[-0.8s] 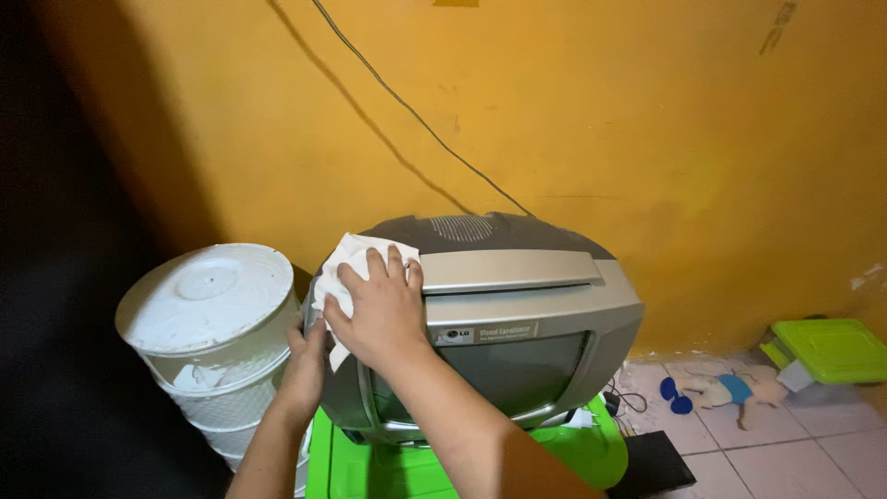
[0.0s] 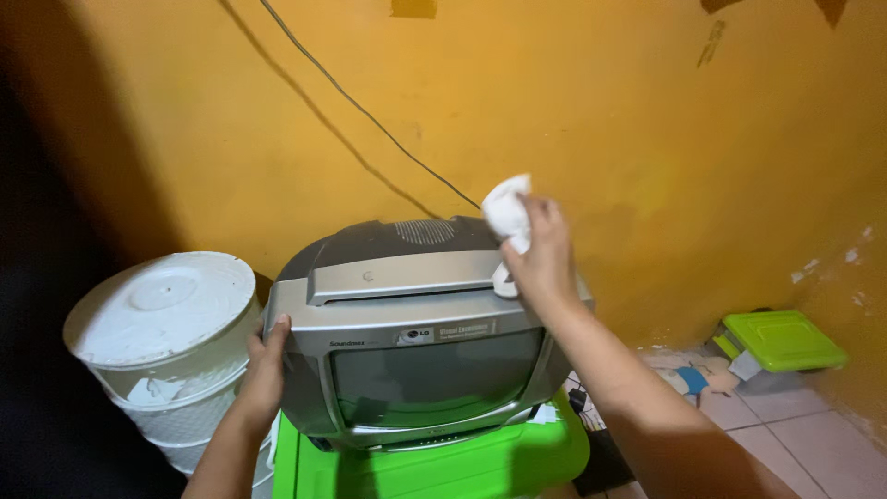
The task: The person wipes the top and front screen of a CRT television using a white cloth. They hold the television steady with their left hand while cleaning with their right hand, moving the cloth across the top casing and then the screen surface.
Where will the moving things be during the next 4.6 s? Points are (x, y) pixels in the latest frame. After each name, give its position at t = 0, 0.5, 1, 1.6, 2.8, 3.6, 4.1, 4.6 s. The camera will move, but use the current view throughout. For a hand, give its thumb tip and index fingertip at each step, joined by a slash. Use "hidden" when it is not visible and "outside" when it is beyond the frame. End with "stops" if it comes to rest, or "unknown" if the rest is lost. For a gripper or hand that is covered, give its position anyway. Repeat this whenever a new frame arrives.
white cloth: (509, 219) (373, 258) (348, 280) (502, 250) (452, 264) (407, 261) (343, 284) (514, 254)
left hand: (279, 317)/(266, 322) (285, 318)/(263, 328) (280, 320)/(264, 325) (292, 314)/(276, 307) (289, 303)/(276, 300) stops
right hand: (510, 242)/(520, 197) (364, 278)/(379, 242) (351, 311)/(352, 278) (490, 258)/(506, 250) (447, 281)/(459, 262) (396, 279)/(412, 263) (343, 310)/(353, 286) (507, 259)/(520, 250)

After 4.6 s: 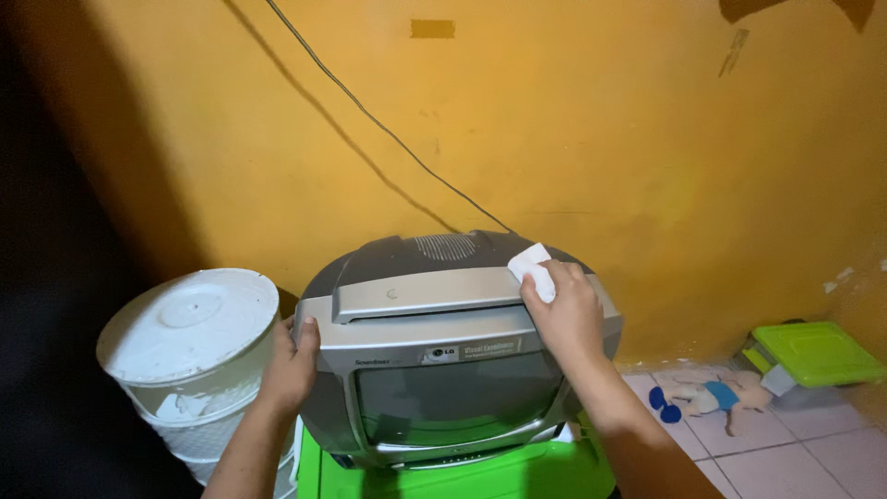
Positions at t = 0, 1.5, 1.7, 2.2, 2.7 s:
white cloth: (534, 270) (524, 271) (493, 270) (337, 305) (487, 274)
right hand: (527, 276)/(540, 266) (518, 280)/(531, 270) (489, 282)/(503, 271) (331, 328)/(343, 305) (481, 293)/(496, 276)

